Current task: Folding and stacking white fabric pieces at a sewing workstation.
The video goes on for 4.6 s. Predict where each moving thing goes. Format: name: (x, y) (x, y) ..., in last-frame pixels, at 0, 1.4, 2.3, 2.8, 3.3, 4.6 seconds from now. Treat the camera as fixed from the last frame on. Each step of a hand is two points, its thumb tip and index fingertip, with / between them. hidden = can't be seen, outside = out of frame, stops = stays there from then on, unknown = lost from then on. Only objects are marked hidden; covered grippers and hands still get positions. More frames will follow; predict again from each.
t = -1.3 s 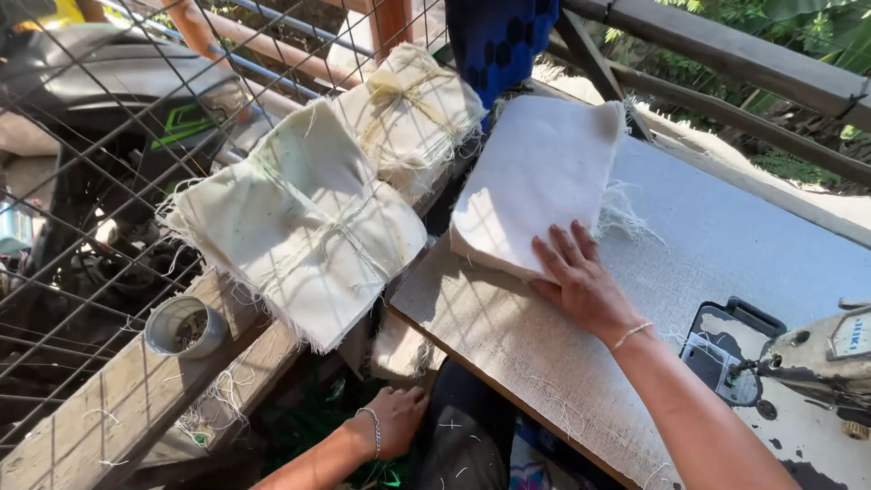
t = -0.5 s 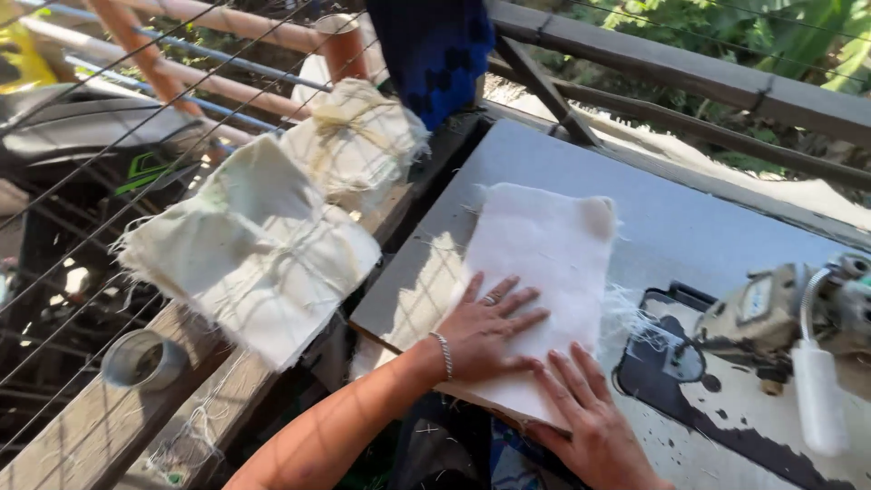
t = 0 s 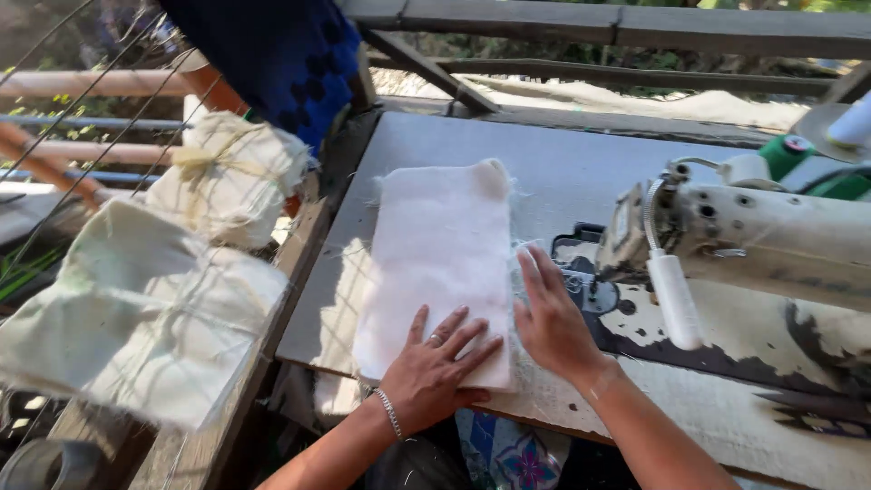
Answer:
stack of white fabric pieces: (438, 272) (411, 260) (413, 281) (428, 295) (439, 309) (431, 271)
bunch of loose white threads: (528, 259) (581, 420) (618, 391) (643, 372) hidden (724, 418)
left hand: (490, 396)/(498, 338) (453, 245)/(448, 213) (462, 271)/(460, 236) (466, 295)/(473, 255) (475, 310)/(485, 267) (514, 266)/(502, 220)
right hand: (517, 302)/(520, 253) (677, 464)/(659, 450) (441, 354)/(476, 358) (710, 442)/(750, 477) unknown

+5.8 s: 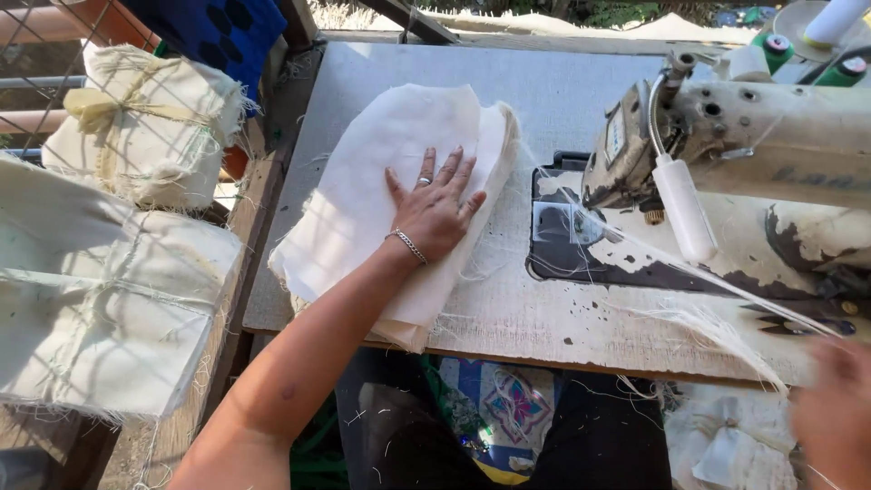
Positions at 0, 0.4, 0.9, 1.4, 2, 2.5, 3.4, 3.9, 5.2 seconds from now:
stack of white fabric pieces: (397, 211) (408, 205) (387, 168) (391, 174) (391, 174) (391, 174) (389, 188) (385, 179) (365, 150)
single white fabric piece: hidden hidden hidden hidden hidden hidden (381, 183) (378, 173) (358, 145)
thin strand of white threads: (714, 279) (624, 260) (624, 260) hidden hidden hidden hidden hidden hidden
left hand: (484, 188)/(472, 152) (494, 196)/(476, 153) (476, 165)/(439, 114) (550, 374)/(569, 326) (451, 272)/(433, 209) (446, 459)/(456, 447) (429, 252)/(413, 254) (442, 268)/(416, 253) (414, 236)/(406, 226)
right hand: (806, 343)/(791, 336) (506, 289)/(523, 228) (615, 388)/(643, 368) (552, 335)/(558, 329) (553, 413)/(582, 373) (469, 400)/(441, 375) (622, 372)/(635, 365) (637, 377)/(642, 362) (578, 358)/(583, 321)

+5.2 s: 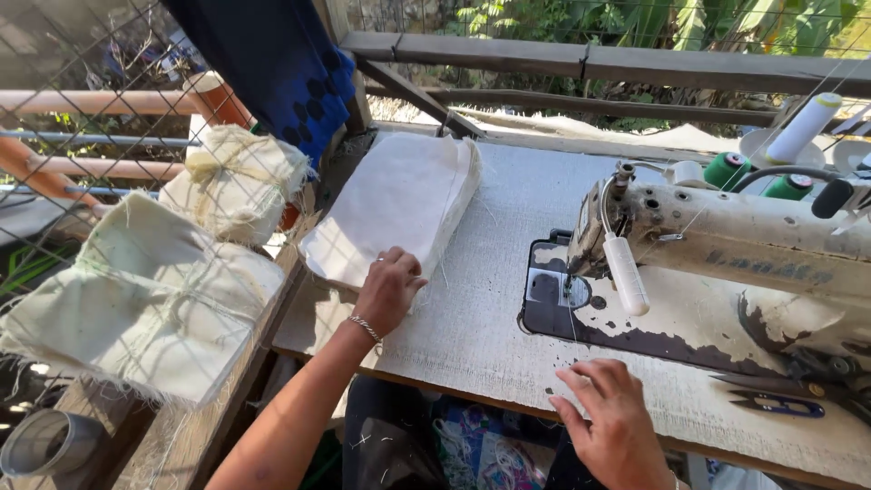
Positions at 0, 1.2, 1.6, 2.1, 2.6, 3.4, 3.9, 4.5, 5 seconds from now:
single white fabric piece: (389, 207) (584, 355) (531, 338) (527, 338) (525, 337) (519, 338) (529, 330) (495, 373) (455, 377)
left hand: (425, 284)/(419, 275) (459, 380)/(477, 376) (422, 372)/(448, 364) (602, 412)/(603, 414) (610, 413)/(605, 408) (591, 412)/(589, 411) (561, 385)/(564, 393) (543, 421)/(568, 423) (512, 389)/(511, 398)
right hand: (554, 403)/(560, 370) (651, 442)/(634, 410) (609, 418)/(604, 407) (641, 424)/(636, 415) (635, 425)/(632, 411) (632, 425)/(645, 432) (635, 414)/(652, 431) (617, 401)/(651, 402) (535, 339)/(571, 332)

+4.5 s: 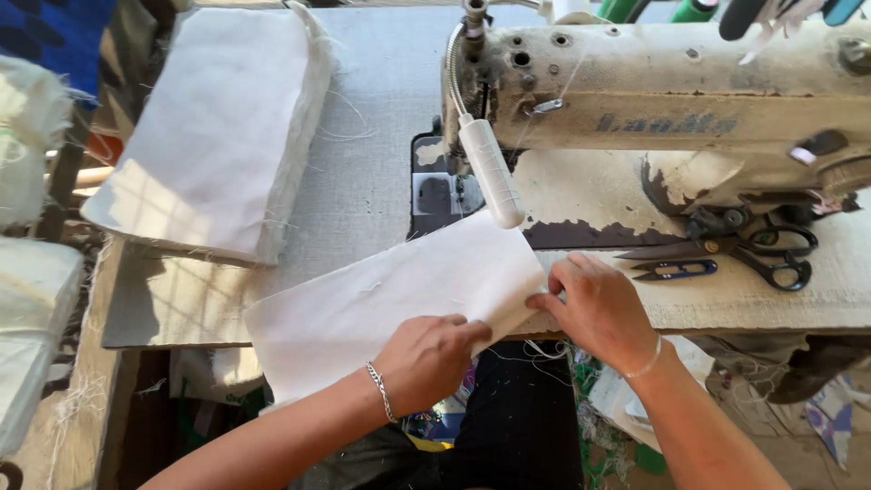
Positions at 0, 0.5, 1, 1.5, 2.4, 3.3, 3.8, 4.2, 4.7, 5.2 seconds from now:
single white fabric piece: (395, 310) (349, 328) (369, 305) (398, 302) (399, 292) (406, 268) (398, 267) (397, 258) (415, 239) (412, 284)
left hand: (453, 348)/(479, 342) (413, 326)/(415, 335) (439, 301)/(447, 266) (465, 287)/(468, 247) (464, 293)/(464, 254) (469, 264)/(466, 227) (464, 267)/(465, 231) (461, 264)/(462, 229) (464, 257)/(468, 216) (457, 261)/(466, 213)
right hand: (529, 304)/(561, 297) (434, 260)/(473, 242) (520, 243)/(536, 234) (473, 228)/(470, 216) (536, 199)/(536, 186) unknown

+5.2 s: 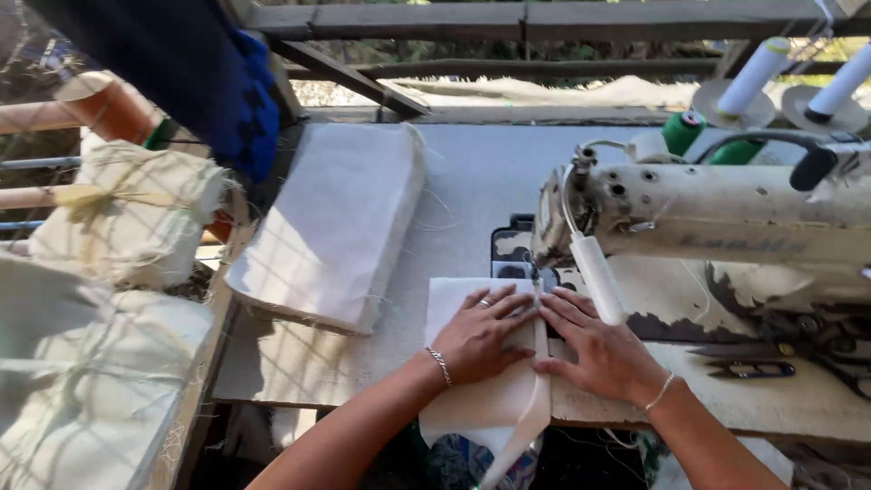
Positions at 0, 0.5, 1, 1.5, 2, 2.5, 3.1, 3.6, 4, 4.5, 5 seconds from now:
single white fabric piece: (487, 367) (487, 363) (491, 356) (486, 362) (487, 397) (487, 416) (489, 421) (491, 416) (485, 415) (487, 423) (501, 443)
left hand: (532, 350)/(539, 304) (535, 350)/(543, 312) (537, 359)/(544, 330) (545, 465)/(519, 451) (548, 476)/(526, 448) (537, 487)/(532, 484) outside outside outside outside (542, 459)/(545, 456)
right hand: (535, 364)/(539, 301) (531, 369)/(540, 304) (535, 366)/(542, 309) (533, 468)/(529, 435) outside/(513, 479) outside outside outside outside outside outside

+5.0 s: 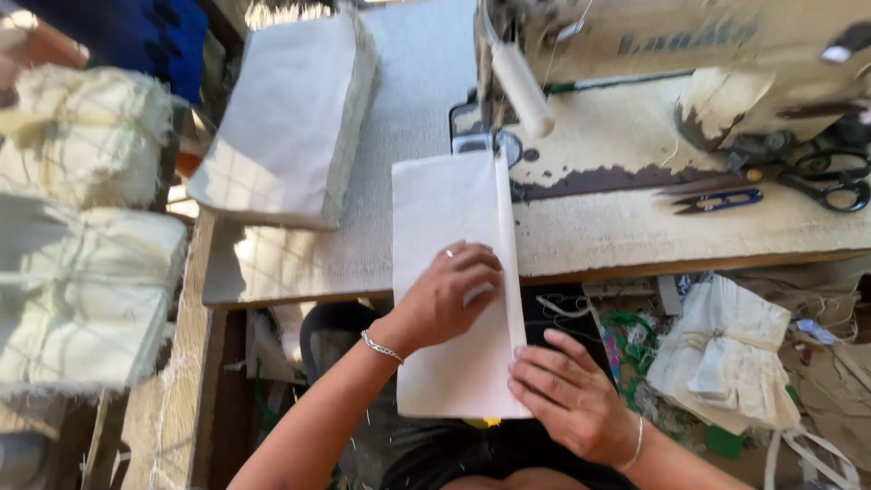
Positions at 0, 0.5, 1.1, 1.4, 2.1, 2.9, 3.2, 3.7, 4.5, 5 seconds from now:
single white fabric piece: (456, 286) (457, 278) (461, 279) (460, 277) (465, 278) (451, 251) (451, 254) (450, 235) (452, 159) (446, 119)
left hand: (498, 297)/(501, 293) (489, 301)/(504, 286) (488, 291)/(506, 256) (486, 286)/(505, 258) (486, 292)/(511, 263) (477, 302)/(500, 269) (478, 302)/(502, 274) (479, 302)/(502, 273) (476, 208)/(497, 189) (473, 146)/(486, 122)
right hand: (535, 405)/(510, 386) (530, 399)/(513, 385) (527, 396)/(515, 386) (526, 394)/(514, 385) (529, 393)/(520, 380) (515, 367)/(501, 359) (521, 366)/(506, 360) (513, 349)/(503, 340) (510, 263)/(500, 251) (501, 199)/(496, 183)

